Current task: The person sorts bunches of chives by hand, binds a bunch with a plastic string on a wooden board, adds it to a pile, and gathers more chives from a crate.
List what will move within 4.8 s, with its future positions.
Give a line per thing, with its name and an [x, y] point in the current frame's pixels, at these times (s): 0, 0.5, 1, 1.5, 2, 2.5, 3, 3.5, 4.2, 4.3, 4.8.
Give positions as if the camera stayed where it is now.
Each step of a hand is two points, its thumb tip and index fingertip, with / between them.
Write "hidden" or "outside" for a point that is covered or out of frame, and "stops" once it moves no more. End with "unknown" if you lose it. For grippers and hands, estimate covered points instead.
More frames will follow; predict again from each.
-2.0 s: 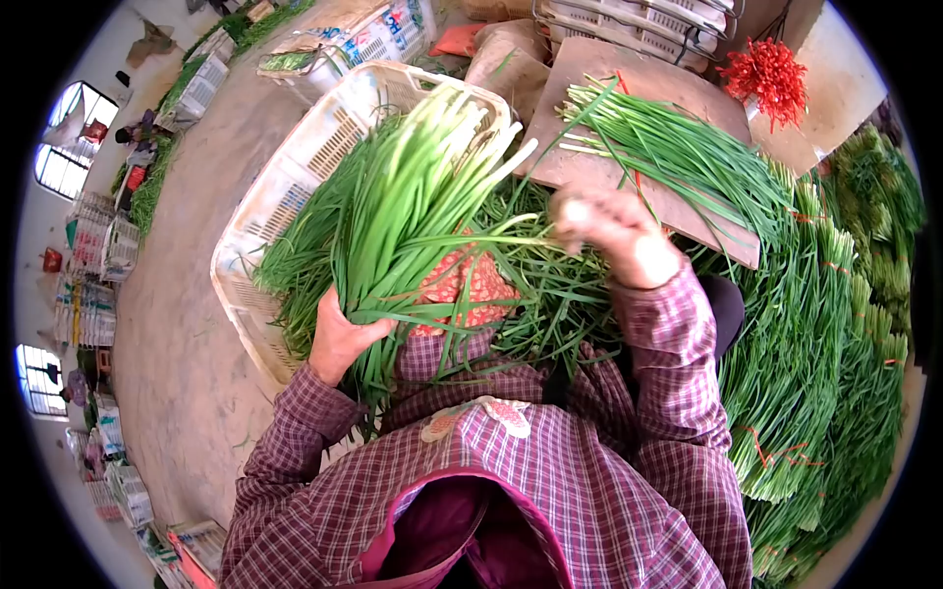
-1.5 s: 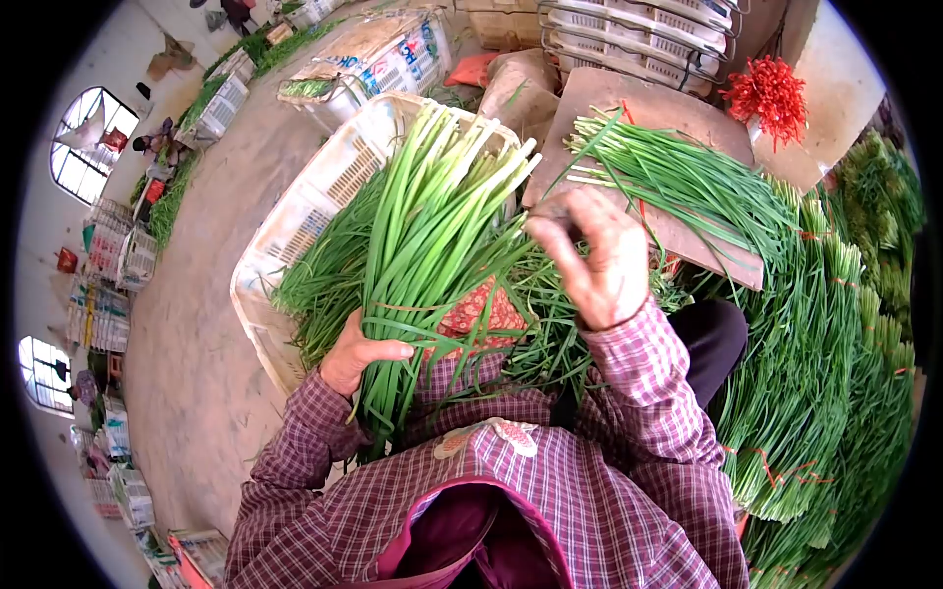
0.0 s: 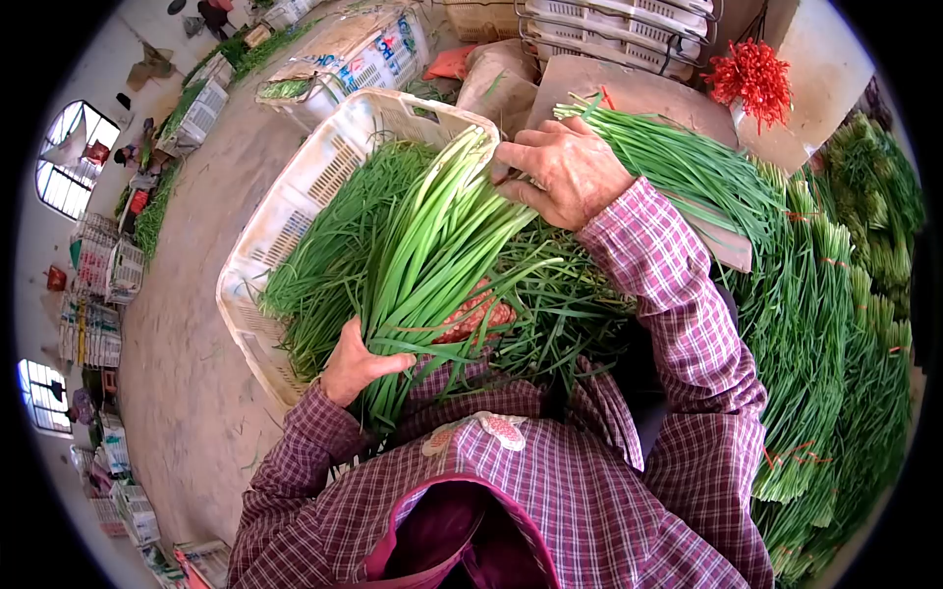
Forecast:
bunch of green chives: [430, 258] [432, 264] [428, 264] [430, 262] [430, 263] [415, 264] [398, 265] [369, 250] [508, 221] [535, 213] [532, 224]
left hand: [411, 361]/[411, 320] [412, 362]/[409, 315] [410, 358]/[406, 318] [413, 359]/[412, 318] [408, 371]/[405, 316] [383, 377]/[382, 326] [371, 377]/[379, 333] [355, 351]/[373, 333] [526, 310]/[517, 257] [561, 316]/[551, 261] [411, 290]/[442, 232]
right hand: [511, 187]/[506, 171] [492, 188]/[491, 176] [509, 218]/[507, 203] [509, 223]/[516, 210] [527, 210]/[534, 198] [603, 224]/[612, 227] [582, 199]/[589, 198] [504, 314]/[505, 273] [561, 211]/[473, 204] [606, 209]/[479, 185] [574, 153]/[504, 169]

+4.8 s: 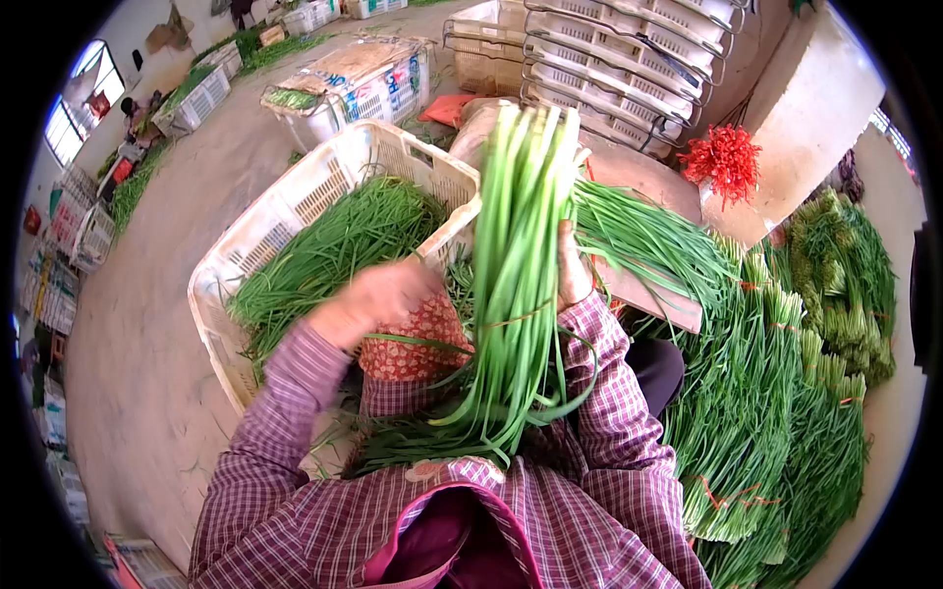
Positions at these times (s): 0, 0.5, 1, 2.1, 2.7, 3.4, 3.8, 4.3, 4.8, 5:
bunch of green chives: [519, 272] [405, 310] [422, 321] [429, 311] [419, 312] [431, 310] [427, 310] [438, 321] [450, 336] [452, 334]
left hand: [412, 312]/[437, 268] [308, 223]/[395, 168] [339, 241]/[402, 182] [374, 233]/[395, 198] [370, 240]/[399, 202] [397, 237]/[434, 197] [401, 235]/[436, 194] [415, 253]/[434, 201] [403, 257]/[434, 227] [416, 253]/[447, 225]
right hand: [565, 218]/[499, 221] [378, 311]/[393, 237] [452, 285]/[447, 252] [423, 235]/[434, 212] [503, 202]/[505, 189] [449, 218]/[457, 206] [452, 237]/[450, 216] [440, 223]/[465, 175] [396, 241]/[391, 210] [412, 230]/[403, 196]

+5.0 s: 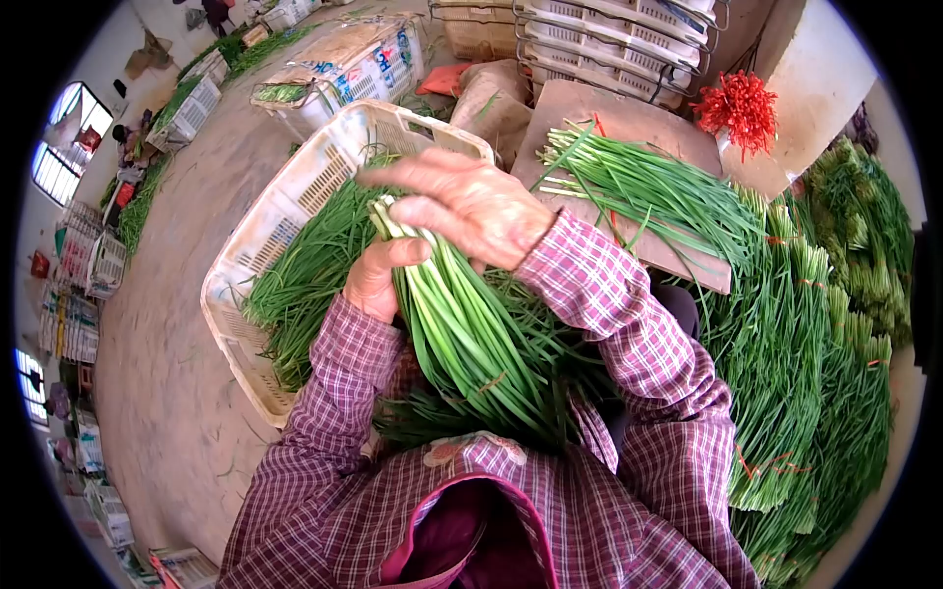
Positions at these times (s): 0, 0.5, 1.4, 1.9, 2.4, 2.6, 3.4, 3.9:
bunch of green chives: [461, 324] [463, 320] [329, 143] [307, 82] [316, 80] [331, 74] [341, 73] [336, 65]
left hand: [410, 241]/[444, 203] [423, 223]/[437, 200] [178, 26]/[191, 17] outside outside outside outside outside
right hand: [398, 218]/[389, 180] [464, 239]/[468, 220] [529, 265]/[511, 248] [350, 181]/[320, 111] [516, 242]/[523, 237] [440, 168]/[449, 154] [475, 191]/[490, 193] [478, 195]/[487, 150]

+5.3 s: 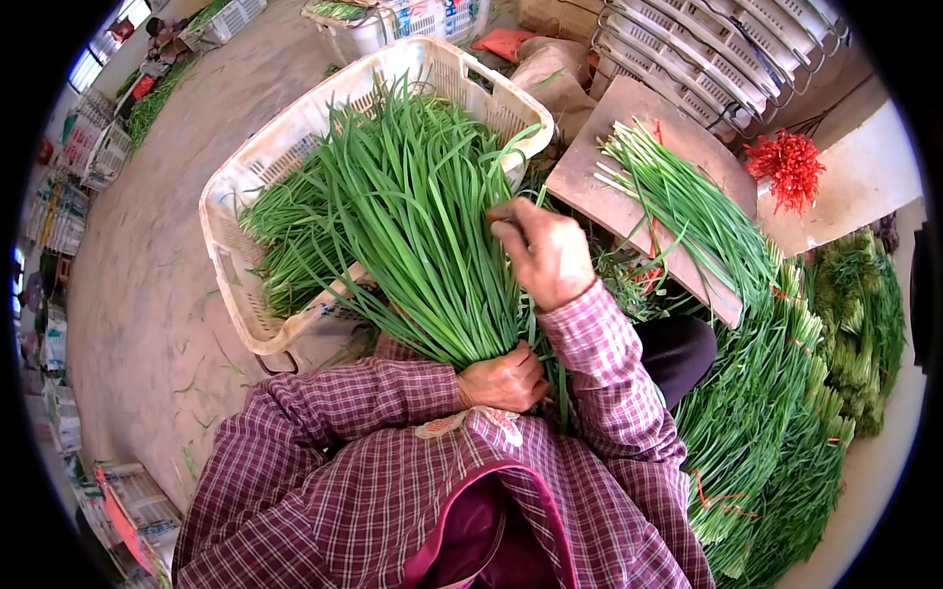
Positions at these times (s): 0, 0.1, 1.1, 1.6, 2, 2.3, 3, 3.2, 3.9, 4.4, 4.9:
yellowed chive leaf: hidden hidden hidden hidden hidden [466, 210] [464, 208] [461, 204] [528, 234] [738, 229] hidden
left hand: [530, 388]/[524, 377] [530, 387]/[525, 375] [526, 385]/[521, 385] [522, 387]/[515, 383] [523, 379]/[533, 376] [528, 381]/[526, 381] [525, 382]/[535, 373] [524, 381]/[532, 373] [532, 383]/[550, 373] [529, 382]/[511, 386] [519, 384]/[514, 385]
right hand: [503, 224]/[502, 217] [441, 266]/[438, 255] [521, 256]/[533, 251] [545, 224]/[540, 200] [434, 297]/[418, 285] [500, 263]/[493, 254] [471, 258]/[488, 251] [467, 257]/[484, 252] [504, 269]/[522, 264] [717, 238]/[711, 241] [519, 237]/[522, 229]

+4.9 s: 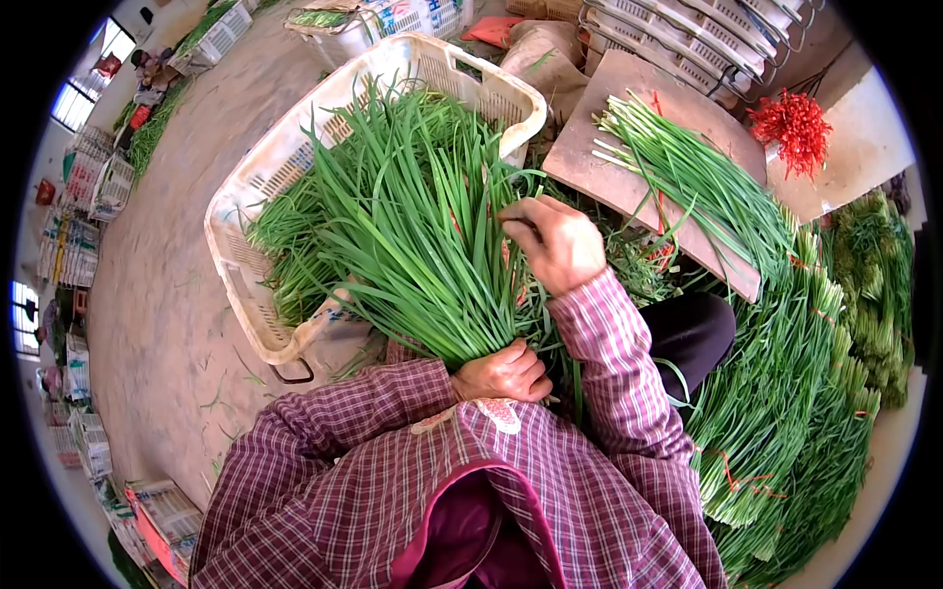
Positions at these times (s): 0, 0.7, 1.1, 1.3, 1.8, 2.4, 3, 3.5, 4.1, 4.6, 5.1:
bunch of green chives: [427, 247] [428, 242] [425, 239] [421, 241] [426, 245] [420, 238] outside [881, 138] [701, 156] [704, 159] [713, 172]
right hand: [512, 224]/[515, 215] [570, 196]/[574, 199] [495, 111]/[487, 98] [461, 121]/[447, 113] [482, 79]/[484, 73] [487, 117]/[486, 104] [449, 205]/outside unknown

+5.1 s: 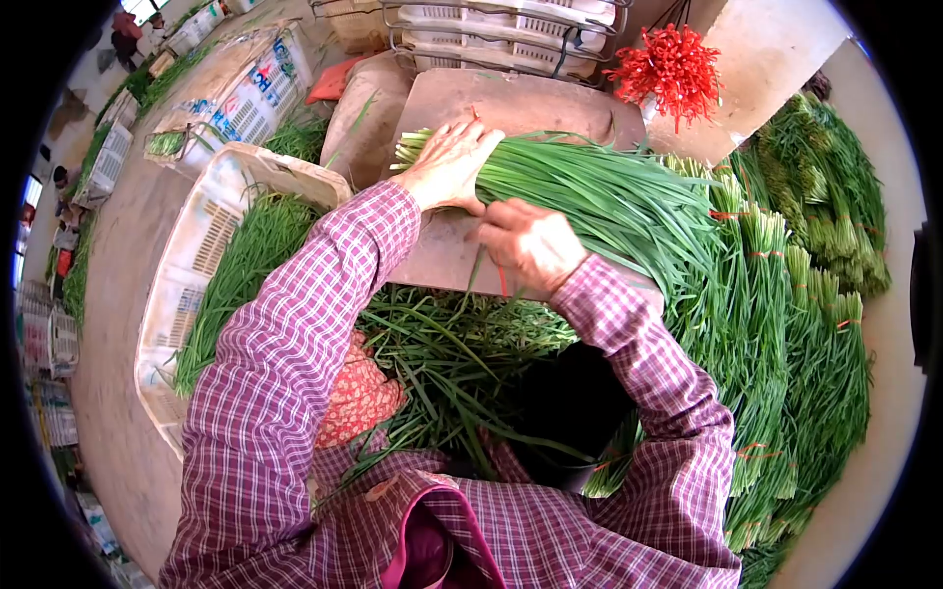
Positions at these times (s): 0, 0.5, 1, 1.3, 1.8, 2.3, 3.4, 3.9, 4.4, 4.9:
bunch of green chives: [557, 188] [552, 194] [519, 180] [517, 176] [528, 178] [546, 186] [555, 193] [558, 191] stops
red plastic string: [501, 272] [501, 272] [501, 272] [501, 272] [501, 272] [501, 272] [501, 272] [502, 254] [498, 193] [495, 177]
left hand: [478, 207]/[497, 129] [475, 213]/[498, 130] [433, 216]/[451, 111] [438, 210]/[454, 106] [431, 227]/[419, 219] [442, 215]/[479, 126] [481, 207]/[513, 128] [481, 210]/[513, 128] [487, 226]/[514, 130] [500, 217]/[513, 138]
right hand: [495, 252]/[473, 229] [459, 349]/[459, 319] [500, 218]/[499, 131] [496, 215]/[496, 135] [497, 208]/[501, 134] [495, 210]/[502, 133] [432, 400]/[448, 391] [492, 266]/[506, 261] [504, 171]/[501, 186] [502, 193]/[508, 179]

